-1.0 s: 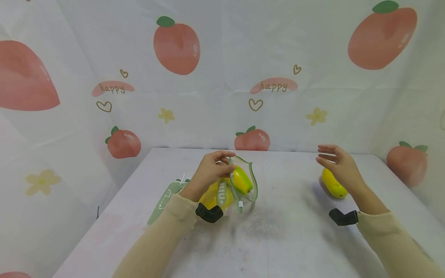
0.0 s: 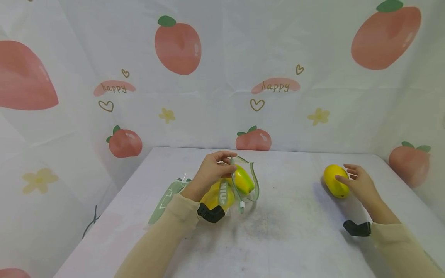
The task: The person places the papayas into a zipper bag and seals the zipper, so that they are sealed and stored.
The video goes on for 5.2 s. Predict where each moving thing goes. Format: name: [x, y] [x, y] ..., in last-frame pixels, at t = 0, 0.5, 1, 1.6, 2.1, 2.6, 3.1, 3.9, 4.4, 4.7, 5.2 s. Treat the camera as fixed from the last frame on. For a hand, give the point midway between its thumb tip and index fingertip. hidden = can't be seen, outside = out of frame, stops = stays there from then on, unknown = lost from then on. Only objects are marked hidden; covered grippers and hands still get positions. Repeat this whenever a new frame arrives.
yellow papaya: [337, 181] [333, 181] [326, 179] [298, 175] [282, 178] [269, 185] [258, 187] [250, 187] [246, 189] [242, 188] [240, 189]
right hand: [342, 170] [338, 175] [328, 174] [298, 170] [280, 175] [267, 184] [258, 187] [252, 188] stops

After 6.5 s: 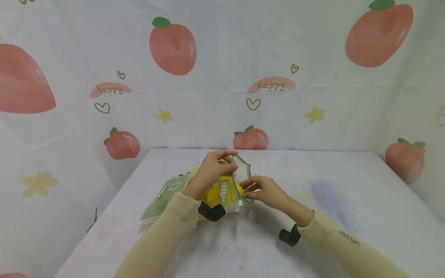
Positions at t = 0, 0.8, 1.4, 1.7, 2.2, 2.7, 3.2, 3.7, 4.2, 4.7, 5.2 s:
left hand: [237, 161] [235, 160] [235, 161] [235, 161] [235, 161] [235, 161] [236, 161] [236, 162] [229, 172] [239, 228] [232, 214]
right hand: [239, 193] [244, 187] [250, 185] [254, 183] [258, 188] [250, 203] [240, 209] stops

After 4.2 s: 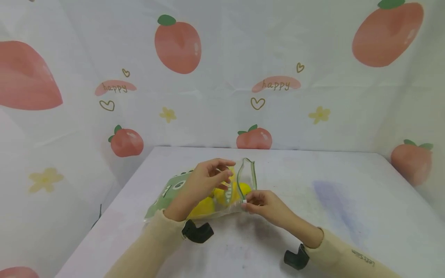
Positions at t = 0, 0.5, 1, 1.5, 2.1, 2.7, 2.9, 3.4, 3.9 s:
left hand: [233, 171] [243, 227] [235, 213] [236, 213] [236, 214] [239, 228] [239, 231] [241, 240] [256, 258]
right hand: [241, 208] [241, 209] [241, 210] [242, 212] [239, 207] [248, 182] [249, 176] [253, 168] [254, 165]

